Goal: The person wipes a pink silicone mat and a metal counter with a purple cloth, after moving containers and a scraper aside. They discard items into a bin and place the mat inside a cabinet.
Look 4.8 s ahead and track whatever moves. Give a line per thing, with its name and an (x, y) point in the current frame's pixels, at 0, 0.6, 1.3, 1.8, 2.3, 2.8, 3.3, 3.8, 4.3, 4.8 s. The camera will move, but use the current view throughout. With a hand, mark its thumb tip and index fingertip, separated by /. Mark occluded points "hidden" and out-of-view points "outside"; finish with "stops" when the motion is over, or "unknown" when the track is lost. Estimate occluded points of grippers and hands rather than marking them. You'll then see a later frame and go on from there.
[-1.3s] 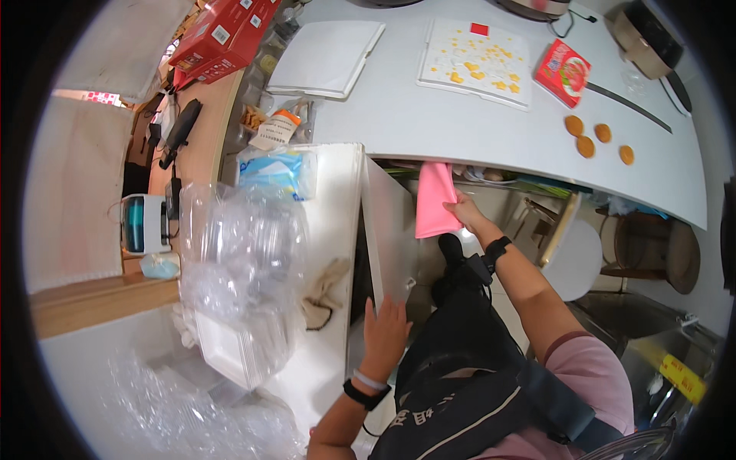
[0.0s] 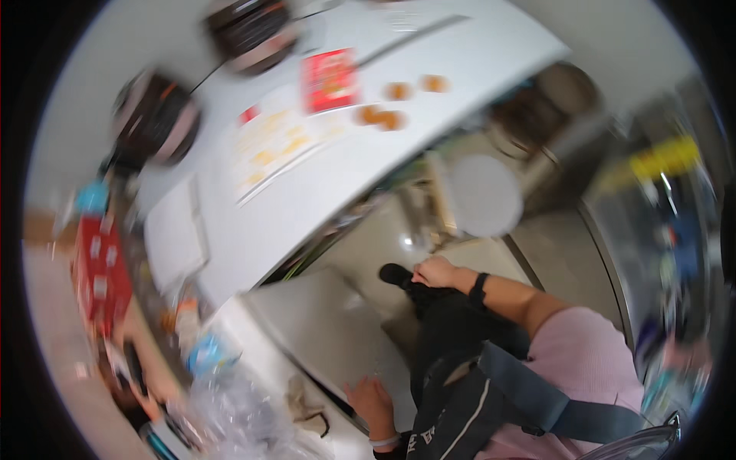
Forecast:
white cabinet door: (328, 333) (379, 310) stops
purple cloth: hidden (650, 325) (645, 286) (651, 299) (655, 227) (650, 225) (655, 223) (645, 207) (645, 197) (628, 153)
yellow cling film roll: (660, 160) (660, 160) (660, 160) (660, 160) (660, 160) (660, 160) (660, 160) (660, 160) (655, 141) (621, 141)
small plastic-wrapped white lump: hidden (645, 185) (645, 185) (645, 185) (645, 185) (645, 185) (635, 184) (651, 214) (649, 225) (649, 225)
left hand: (375, 382)/(376, 381) (495, 310)/(487, 314) (632, 286)/(627, 291) (633, 273)/(629, 272) (641, 220)/(640, 211) (671, 157)/(681, 150) (640, 195)/(642, 185) (659, 217)/(661, 210) (678, 158)/(683, 150) (676, 148)/(679, 126)
right hand: (416, 279)/(420, 277) (603, 333)/(613, 326) (627, 289)/(632, 276) (636, 296)/(645, 291) (644, 222)/(652, 221) (641, 210)/(647, 207) (642, 229)/(648, 222) (629, 213)/(629, 202) (639, 188)/(642, 190) (614, 153)/(618, 147)

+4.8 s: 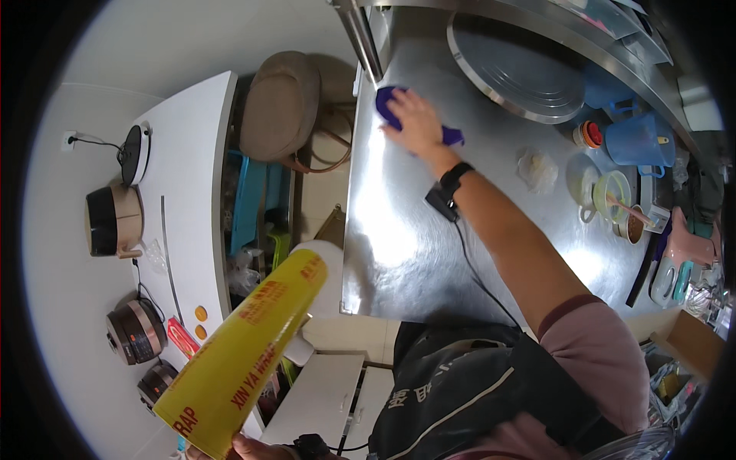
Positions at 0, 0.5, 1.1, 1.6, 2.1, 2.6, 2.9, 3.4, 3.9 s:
purple cloth: (400, 112) (462, 155) (438, 196) (356, 300) (572, 281) (550, 251) (510, 211) (537, 145) (569, 237)
yellow cling film roll: (247, 345) (227, 342) (322, 100) (407, 71) (402, 63) (377, 75) stops
small plastic-wrapped white lump: (536, 169) (536, 169) (536, 169) (536, 169) (536, 169) (533, 162) (482, 152) (447, 155) (453, 155)
left hand: (226, 432)/(194, 432) (192, 425)/(182, 424) (313, 121)/(270, 128) (456, 59)/(472, 9) (456, 48)/outside (540, 181)/(550, 163) (483, 152)/(485, 146) (461, 165)/(452, 153) (473, 168)/(466, 156)
right hand: (386, 127)/(391, 103) (453, 165)/(460, 147) (436, 207)/(434, 194) (356, 315)/(347, 303) (564, 281)/(579, 280) (538, 267)/(553, 247) (503, 237)/(505, 211) (525, 159)/(539, 136) (557, 252)/(575, 233)

